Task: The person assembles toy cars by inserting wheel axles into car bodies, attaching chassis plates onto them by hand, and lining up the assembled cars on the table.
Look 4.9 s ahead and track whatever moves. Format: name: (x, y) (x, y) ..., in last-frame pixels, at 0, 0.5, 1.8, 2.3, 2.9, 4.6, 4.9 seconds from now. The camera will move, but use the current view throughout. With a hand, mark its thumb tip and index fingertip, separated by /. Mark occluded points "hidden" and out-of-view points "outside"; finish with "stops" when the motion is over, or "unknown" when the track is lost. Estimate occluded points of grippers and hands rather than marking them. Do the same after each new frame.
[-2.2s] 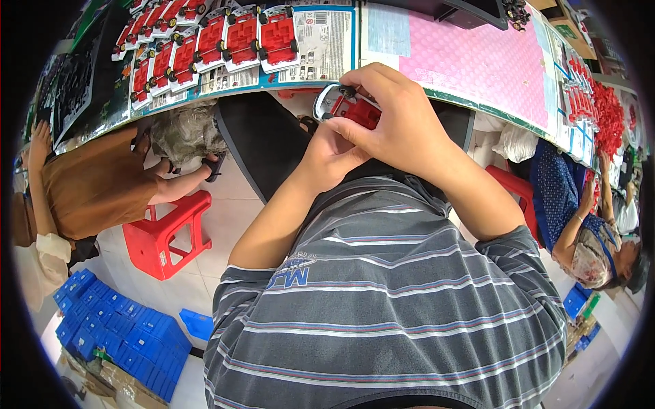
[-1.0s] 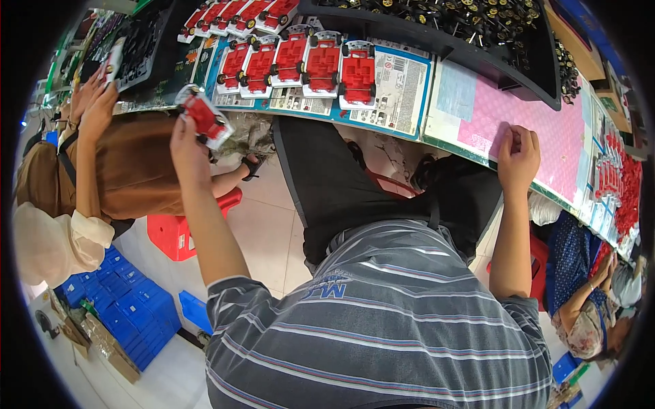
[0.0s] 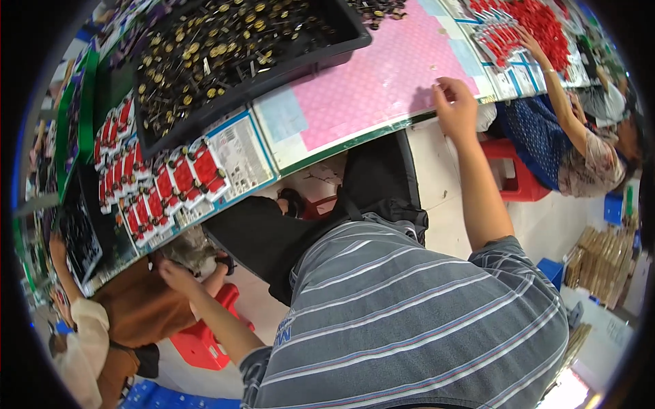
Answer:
red and white toy car: hidden (455, 44) (330, 137) (326, 138) (325, 138) (299, 142) (298, 143)
axle with black wheels: hidden hidden hidden hidden (396, 66) (319, 144) (322, 145)
left hand: (166, 254)/(166, 251) (311, 200)/(312, 198) (344, 132)/(343, 117) (337, 134)/(338, 118) (334, 134)/(337, 118) (294, 145)/(298, 123) (297, 146)/(299, 126)
right hand: (440, 90)/(443, 85) (458, 66)/(468, 63) (454, 55)/(453, 63) (402, 23)/(404, 19) (396, 76)/(398, 71) (323, 49)/(323, 44) (313, 36)/(316, 31)

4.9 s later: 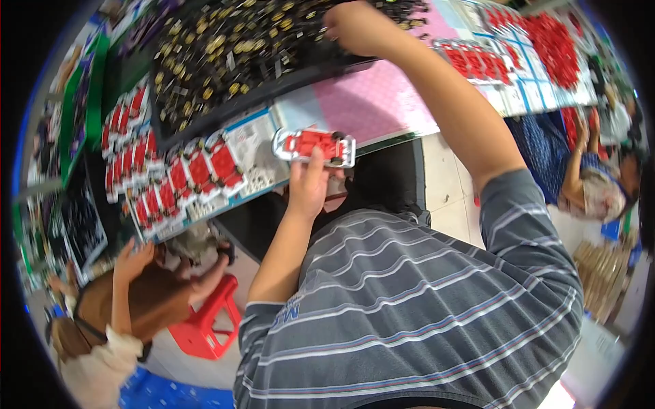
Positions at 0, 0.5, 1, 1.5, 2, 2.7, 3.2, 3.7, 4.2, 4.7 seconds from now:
red and white toy car: (314, 146) (320, 147) (317, 167) (275, 195) (146, 242) (136, 209) (140, 218) stops
red and white toy car: (442, 68) (442, 68) (442, 68) (442, 68) (442, 68) (441, 75) (326, 157) (314, 178) (318, 174) (316, 170)
axle with black wheels: (337, 148) (324, 166) (311, 185) (296, 206) hidden hidden hidden hidden hidden hidden
axle with black wheels: (332, 33) (310, 142) (300, 157) (246, 182) hidden hidden hidden hidden hidden hidden
axle with black wheels: hidden hidden hidden hidden hidden hidden hidden hidden (420, 40) (414, 58)
left hand: (313, 149)/(314, 129) (343, 161)/(343, 146) (333, 170)/(333, 156) (252, 209)/(263, 177) (136, 247)/(142, 238) (126, 219)/(123, 216) (336, 168)/(328, 137) (321, 186)/(313, 158) (332, 181)/(321, 155) (332, 178)/(319, 151)
right hand: (333, 39)/(336, 34) (316, 161)/(325, 142) (308, 165)/(314, 141) (362, 100)/(368, 97) (368, 101)/(373, 98) (448, 101)/(453, 89) (396, 128)/(400, 116) (413, 37)/(414, 37) (418, 30)/(422, 35) (410, 64)/(419, 62)

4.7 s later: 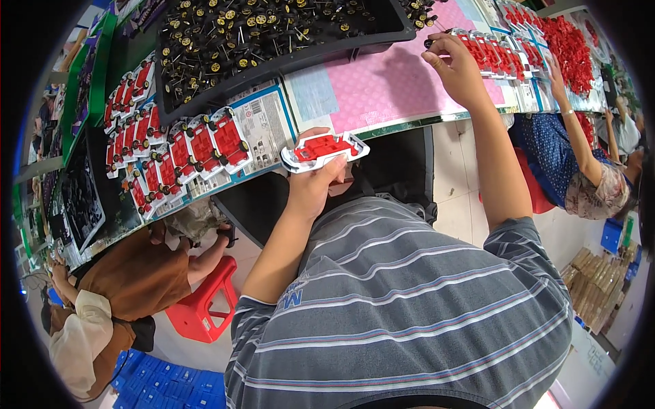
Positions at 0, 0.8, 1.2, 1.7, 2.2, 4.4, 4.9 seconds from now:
red and white toy car: (324, 150) (333, 142) (323, 150) (325, 144) (318, 151) (153, 218) (145, 183)
axle with black wheels: (431, 46) (359, 138) (351, 144) (353, 137) (349, 147) hidden hidden
axle with black wheels: hidden hidden hidden hidden (316, 114) (141, 214) hidden
left hand: (341, 160)/(328, 132) (346, 156)/(338, 132) (342, 163)/(331, 135) (340, 160)/(330, 128) (335, 165)/(322, 135) (141, 220)/(145, 210) (136, 188)/(139, 186)
right hand: (427, 51)/(435, 50) (361, 163)/(370, 133) (353, 166)/(358, 135) (344, 30)/(344, 18) (326, 133)/(328, 107) (361, 93)/(367, 89) (310, 135)/(307, 110)

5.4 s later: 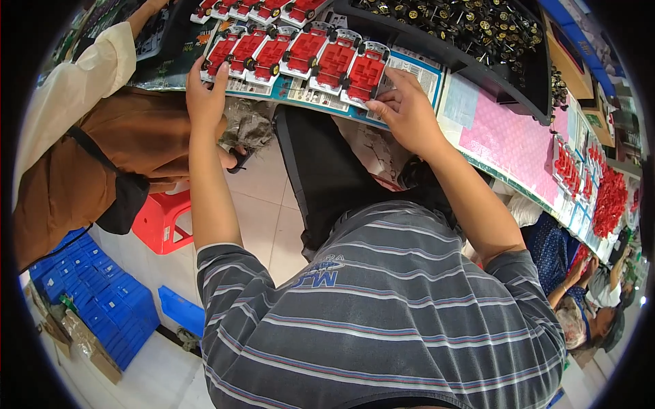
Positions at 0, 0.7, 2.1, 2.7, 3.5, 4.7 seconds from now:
red and white toy car: (219, 53) (208, 59) (195, 48) (208, 41) stops
red and white toy car: (561, 160) (561, 160) (561, 160) (561, 160) (431, 149) (431, 145)
red and white toy car: (365, 74) (351, 72) (313, 64) (306, 62) stops
red and white toy car: (335, 61) (322, 60) (283, 56) (277, 54) stops
red and white toy car: (305, 51) (292, 51) (257, 51) (250, 49) stops
red and white toy car: (270, 56) (259, 57) (231, 54) (225, 53) stops
red and white toy car: (244, 52) (235, 53) (211, 52) (205, 51) stops
left hand: (225, 64)/(206, 59) (227, 68)/(206, 58) (198, 62)/(174, 67) (290, 131)/(285, 123) (446, 147)/(450, 137) (446, 145)/(448, 133)
right hand: (370, 105)/(384, 71) (361, 102)/(373, 70) (327, 101)/(335, 69) (543, 177)/(554, 172) (507, 166)/(515, 159) (518, 162)/(528, 154)

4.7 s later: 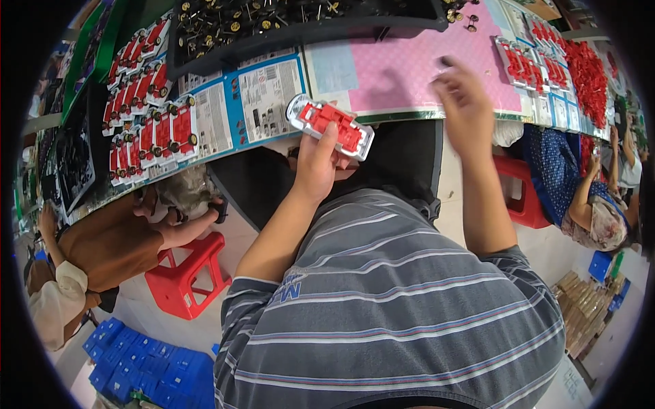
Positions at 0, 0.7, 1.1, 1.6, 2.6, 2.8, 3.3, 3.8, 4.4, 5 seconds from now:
red and white toy car: (330, 127) (313, 130) (317, 129) (313, 129) (174, 199) (117, 205) (115, 171) stops
axle with black wheels: (443, 70) (340, 135) (342, 134) (338, 134) (200, 206) hidden hidden hidden hidden hidden
axle with black wheels: hidden hidden hidden (330, 74) (165, 182) (109, 194) hidden hidden hidden hidden
left hand: (329, 123)/(337, 106) (312, 131)/(318, 108) (318, 126)/(322, 106) (318, 128)/(325, 116) (166, 195)/(173, 182) (111, 204)/(118, 193) (108, 168)/(116, 163) (115, 173)/(110, 174) (131, 171)/(127, 170) (128, 166)/(126, 169)
right hand: (432, 87)/(440, 72) (364, 8)/outside (361, 2)/outside (338, 58)/(340, 45) (389, 65)/(388, 60) (383, 65)/(380, 58) stops

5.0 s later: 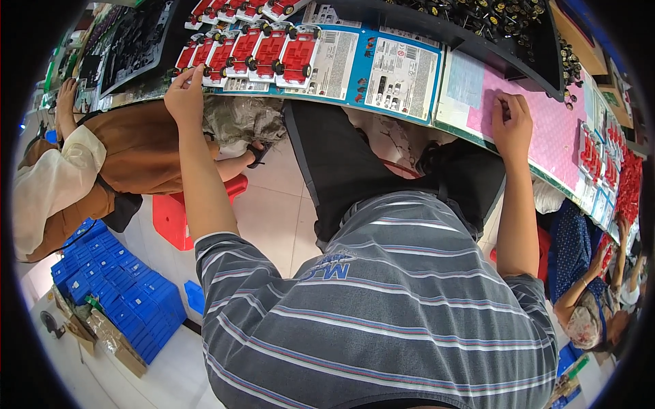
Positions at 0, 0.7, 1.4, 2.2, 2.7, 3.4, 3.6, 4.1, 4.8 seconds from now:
red and white toy car: (586, 147) (586, 147) (586, 145) (458, 111) (448, 107) (435, 102) stops
axle with black wheels: hidden hidden (570, 101) (573, 103) (543, 105) (457, 117) stops
left hand: (202, 67)/(196, 70) (201, 89)/(193, 84) (350, 135)/(353, 131) (457, 112)/(456, 92) (446, 107)/(445, 93) (442, 109)/(444, 101) stops
right hand: (500, 104)/(500, 98) (508, 107)/(508, 102) (577, 162)/(580, 157) (566, 105)/(577, 102) (453, 150)/(472, 117) (446, 139)/(465, 99) (443, 142)/(460, 95) (494, 36)/(497, 26) (530, 48)/(538, 44)

